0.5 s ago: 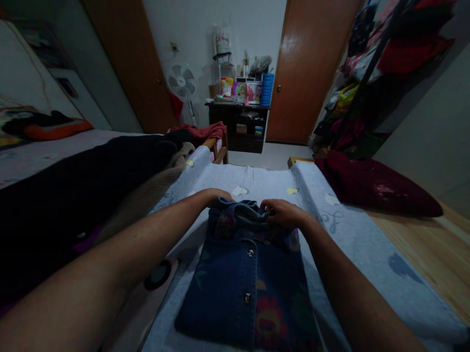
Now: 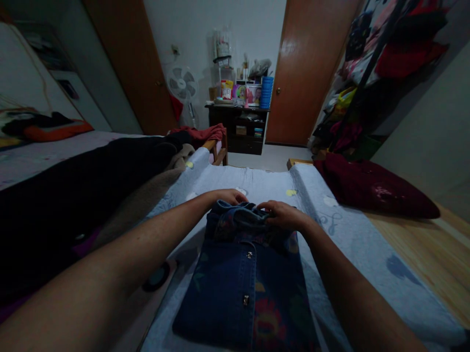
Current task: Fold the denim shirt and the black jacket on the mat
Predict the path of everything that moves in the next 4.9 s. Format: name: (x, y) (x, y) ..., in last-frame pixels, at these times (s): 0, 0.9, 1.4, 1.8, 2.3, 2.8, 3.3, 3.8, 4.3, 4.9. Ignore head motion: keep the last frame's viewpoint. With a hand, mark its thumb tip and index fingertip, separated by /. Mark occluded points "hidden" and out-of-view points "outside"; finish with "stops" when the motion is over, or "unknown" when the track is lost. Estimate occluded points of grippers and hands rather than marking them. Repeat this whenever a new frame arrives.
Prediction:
left hand: (241, 212)/(248, 210) (253, 209)/(255, 207) (249, 203)/(253, 194) (231, 196)/(229, 196) (229, 198)/(227, 196) (249, 221)/(239, 205) (249, 222)/(242, 208) (247, 230)/(232, 211) (255, 249)/(240, 226) (253, 254)/(240, 230)
right hand: (270, 222)/(256, 211) (265, 216)/(258, 211) (270, 208)/(274, 203) (283, 212)/(278, 207) (280, 211)/(280, 203) (260, 227)/(270, 211) (260, 226)/(274, 211) (267, 224)/(279, 211) (263, 234)/(274, 218) (272, 275)/(278, 251)

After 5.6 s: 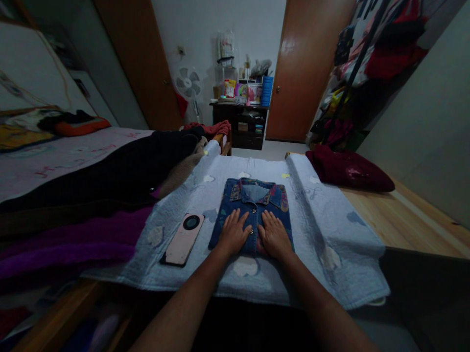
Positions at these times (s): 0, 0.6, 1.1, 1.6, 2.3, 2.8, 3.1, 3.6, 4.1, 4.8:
left hand: (250, 227)/(247, 213) (248, 226)/(239, 212) (252, 233)/(248, 217) (250, 237)/(247, 219) (251, 217)/(249, 207) (250, 209)/(248, 201) stops
right hand: (259, 227)/(262, 214) (264, 234)/(273, 219) (255, 222)/(252, 214) (250, 223)/(249, 210) (255, 227)/(256, 211) (254, 216)/(258, 202) (254, 211)/(260, 200) (258, 202)/(267, 192) (262, 196)/(270, 188) (263, 196)/(270, 187)

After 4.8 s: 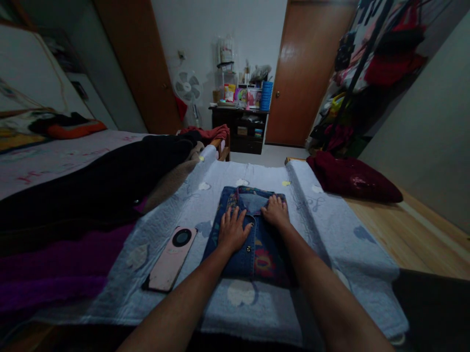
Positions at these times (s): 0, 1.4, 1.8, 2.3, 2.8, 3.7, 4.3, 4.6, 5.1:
left hand: (250, 224)/(246, 210) (235, 207)/(240, 197) (246, 202)/(244, 192) (242, 195)/(237, 189) (249, 225)/(241, 213) (252, 235)/(243, 219) (243, 238)/(240, 223) (242, 240)/(241, 227) (249, 244)/(250, 228)
right hand: (262, 207)/(269, 197) (250, 214)/(253, 204) (251, 214)/(252, 205) (250, 214)/(253, 205) (263, 211)/(264, 203) (257, 243)/(261, 227) (267, 260)/(272, 240) (265, 251)/(270, 238) (257, 240)/(261, 224)

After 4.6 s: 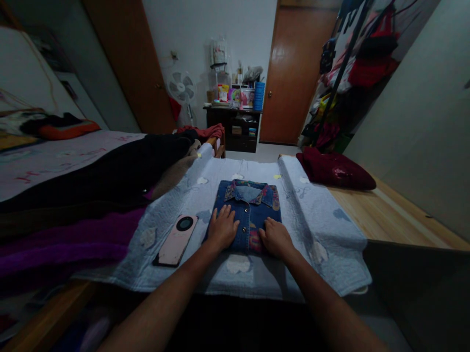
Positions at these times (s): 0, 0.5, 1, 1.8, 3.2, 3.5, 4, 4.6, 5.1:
left hand: (238, 222)/(236, 213) (244, 226)/(245, 213) (244, 226)/(245, 214) (244, 226)/(245, 213) (238, 218)/(233, 206) (232, 209)/(227, 201) (230, 199)/(233, 192) (221, 187)/(220, 181) (250, 206)/(242, 194)
right hand: (258, 230)/(262, 221) (251, 222)/(255, 210) (261, 217)/(256, 211) (250, 235)/(248, 221) (249, 221)/(247, 209) unknown

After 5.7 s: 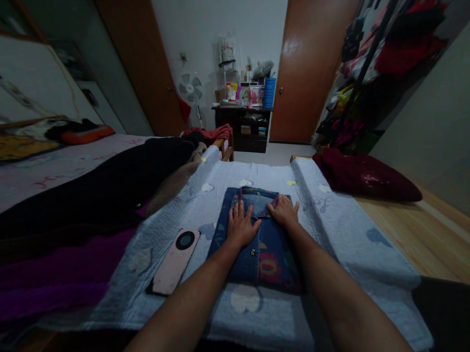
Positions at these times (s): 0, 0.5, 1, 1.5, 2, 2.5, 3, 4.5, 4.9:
right hand: (269, 203)/(278, 195) (267, 214)/(274, 201) (263, 235)/(269, 219) (262, 260)/(265, 238) (265, 260)/(265, 239) (266, 247)/(264, 230) (265, 247)/(261, 232) (270, 243)/(262, 237) (270, 249)/(262, 235)

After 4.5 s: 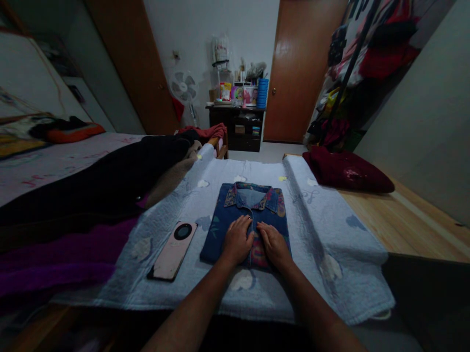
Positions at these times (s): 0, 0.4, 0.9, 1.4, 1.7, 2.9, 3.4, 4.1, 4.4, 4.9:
left hand: (252, 232)/(253, 221) (252, 232)/(249, 217) (244, 234)/(237, 219) (230, 232)/(224, 218) (234, 213)/(228, 205) (238, 210)/(230, 198) (240, 223)/(230, 211) (244, 240)/(237, 223) (229, 237)/(224, 224) (221, 227)/(213, 216)
right hand: (262, 231)/(254, 226) (262, 236)/(255, 224) (256, 238)/(265, 222) (263, 238)/(274, 224) (266, 210)/(269, 207) (266, 219)/(276, 207) (266, 239)/(273, 224) (258, 242)/(261, 226) (267, 240)/(271, 226) unknown

